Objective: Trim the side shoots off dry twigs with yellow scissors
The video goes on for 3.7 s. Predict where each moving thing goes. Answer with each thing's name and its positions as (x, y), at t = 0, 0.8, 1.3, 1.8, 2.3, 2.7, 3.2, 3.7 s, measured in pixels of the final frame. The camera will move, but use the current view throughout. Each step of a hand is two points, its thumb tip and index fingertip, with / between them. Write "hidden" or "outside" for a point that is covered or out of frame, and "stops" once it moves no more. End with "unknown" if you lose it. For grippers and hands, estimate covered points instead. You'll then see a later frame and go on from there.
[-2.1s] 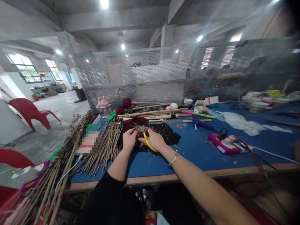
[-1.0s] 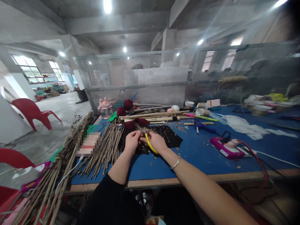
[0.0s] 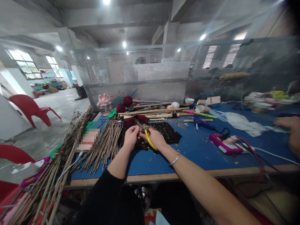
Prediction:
yellow-handled scissors: (146, 134) (146, 134) (153, 130) (155, 130) (152, 130) stops
left hand: (140, 126)/(140, 128) (139, 126)/(140, 129) (135, 127)/(134, 127) (119, 146)/(116, 142) (109, 142)/(109, 139) (112, 144)/(110, 139) (103, 146)/(103, 143) (104, 146)/(105, 145)
right hand: (141, 135)/(147, 135) (140, 137)/(147, 135) (147, 130)/(152, 132) (150, 128)/(154, 132) (147, 130)/(152, 133) (146, 131)/(152, 134) stops

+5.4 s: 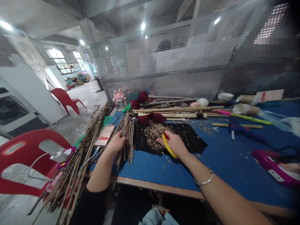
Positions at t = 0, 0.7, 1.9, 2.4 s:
yellow-handled scissors: (164, 139) (163, 139) (179, 124) (178, 127)
right hand: (158, 139)/(165, 140) (157, 140)/(163, 140) (179, 128)/(183, 127) (173, 130)/(179, 129)

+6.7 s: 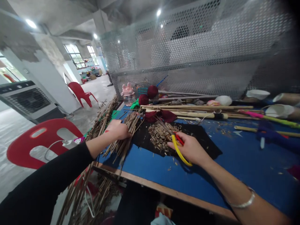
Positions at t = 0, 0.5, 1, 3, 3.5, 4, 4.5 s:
yellow-handled scissors: (174, 140) (177, 145) (179, 141) (185, 128) (182, 132) stops
long dry twig: hidden hidden (127, 138) (171, 162) (171, 157) (166, 158) (167, 157)
right hand: (168, 143)/(174, 143) (171, 148)/(174, 146) (173, 143)/(179, 143) (175, 127)/(179, 129) (173, 134)/(177, 136) (175, 132)/(180, 139) (172, 134)/(176, 137)

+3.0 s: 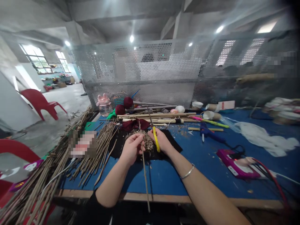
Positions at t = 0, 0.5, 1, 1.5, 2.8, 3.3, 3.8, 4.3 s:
yellow-handled scissors: (155, 133) (153, 137) (152, 137) (152, 139) (154, 140) (150, 141) stops
right hand: (147, 132)/(150, 134) (146, 139)/(149, 141) (147, 137)/(152, 143) (145, 139)/(149, 142) (146, 141)/(150, 144) (144, 144)/(151, 145) (143, 146)/(151, 143) (143, 144)/(152, 147)

